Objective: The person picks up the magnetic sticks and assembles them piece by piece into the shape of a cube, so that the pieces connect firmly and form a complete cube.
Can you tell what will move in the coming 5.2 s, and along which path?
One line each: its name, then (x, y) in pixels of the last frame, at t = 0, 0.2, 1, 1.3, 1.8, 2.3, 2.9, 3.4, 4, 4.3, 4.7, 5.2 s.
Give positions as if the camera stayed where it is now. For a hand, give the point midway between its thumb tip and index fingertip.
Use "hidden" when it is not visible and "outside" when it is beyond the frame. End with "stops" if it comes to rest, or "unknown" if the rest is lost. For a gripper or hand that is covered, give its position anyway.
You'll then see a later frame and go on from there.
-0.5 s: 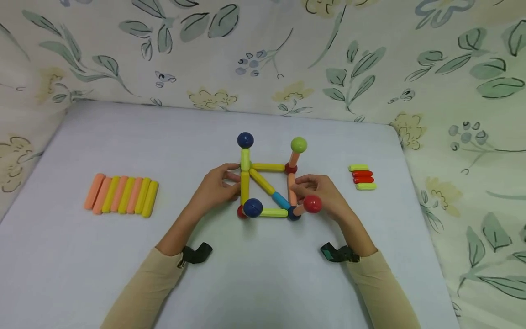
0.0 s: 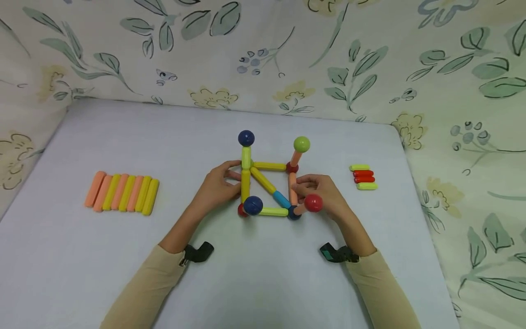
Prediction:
long yellow magnetic stick: (150, 197) (150, 197) (150, 197) (150, 197) (152, 194) (169, 193) (233, 139) (266, 144) (267, 153) stops
left hand: (242, 173) (242, 173) (240, 178) (216, 183) (157, 193) (168, 191) (232, 138) (266, 141) (269, 151) (269, 153) (266, 152) (236, 150)

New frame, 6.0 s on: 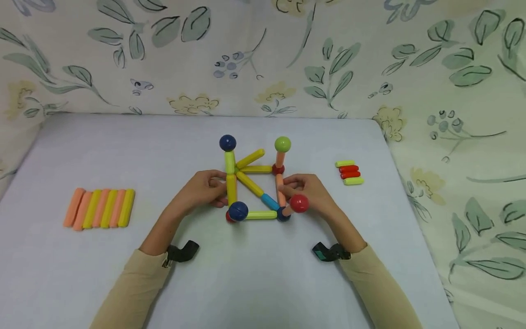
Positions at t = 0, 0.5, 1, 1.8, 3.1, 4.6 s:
short lime-green magnetic stick: (353, 181) (352, 182) (351, 183) (307, 142) (264, 145) (259, 126)
right hand: (280, 187) (330, 173) (350, 186) (303, 143) (265, 146) (251, 133)

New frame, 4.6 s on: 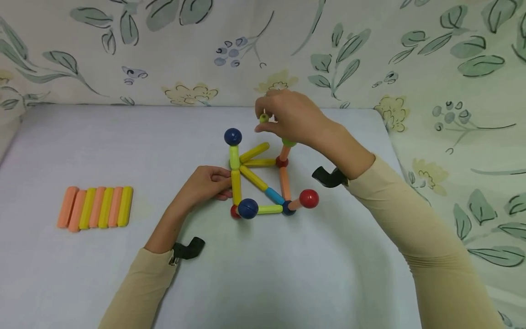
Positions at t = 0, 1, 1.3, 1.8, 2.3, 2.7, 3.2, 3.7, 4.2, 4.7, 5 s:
short lime-green magnetic stick: (264, 119) (274, 139) (273, 138) (275, 139) (278, 143) stops
right hand: (257, 127) (272, 144) (269, 142) (267, 144) (271, 149) (275, 144) (304, 138) (284, 178) (284, 178) (290, 178) (284, 182)

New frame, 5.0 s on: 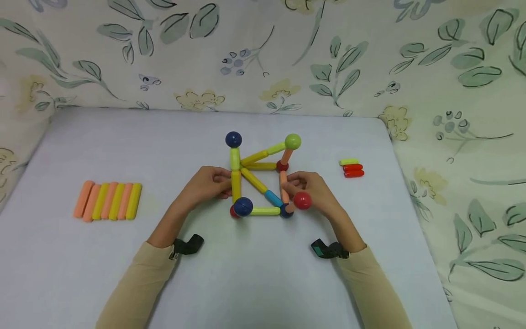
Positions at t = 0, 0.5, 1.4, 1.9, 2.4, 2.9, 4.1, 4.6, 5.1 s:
long yellow magnetic stick: (134, 201) (134, 201) (136, 194) (160, 183) (244, 156) (293, 182) (289, 178) stops
left hand: (232, 180) (194, 178) (139, 192) (160, 182) (248, 163) (294, 186) (292, 185) (287, 177) (210, 148)

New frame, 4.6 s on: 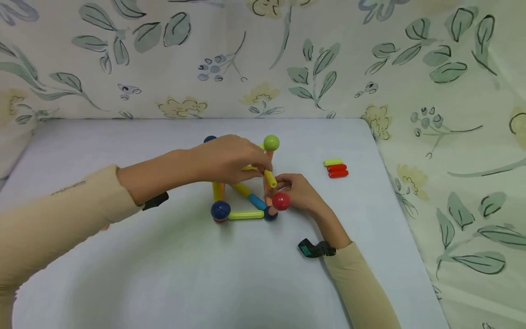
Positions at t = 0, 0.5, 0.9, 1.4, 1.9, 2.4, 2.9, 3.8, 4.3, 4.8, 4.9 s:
short red magnetic stick: (339, 174) (339, 174) (339, 174) (339, 174) (338, 175) (338, 175) (306, 185) (281, 190) (282, 186) (286, 181) (285, 185)
left hand: (264, 178) (186, 152) (210, 182) (216, 188) stops
right hand: (267, 192) (268, 188) (268, 188) (268, 188) (312, 171) (338, 177) (304, 183) (277, 189) (278, 185) (285, 181) (283, 185)

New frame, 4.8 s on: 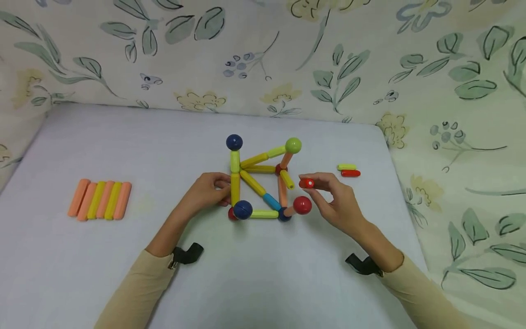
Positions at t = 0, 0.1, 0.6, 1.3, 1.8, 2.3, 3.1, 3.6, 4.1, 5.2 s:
short red magnetic stick: (307, 184) (306, 188) (295, 192) stops
long salmon-pink magnetic stick: (122, 201) (122, 201) (122, 201) (122, 201) (122, 201) (122, 201) (122, 201) (122, 201) (128, 197) (195, 188)
left hand: (231, 185) (231, 186) (231, 186) (231, 186) (231, 185) (232, 184) (161, 183) (129, 193) (125, 199) (192, 186)
right hand: (307, 185) (304, 189) (298, 196) (298, 189) (285, 195) stops

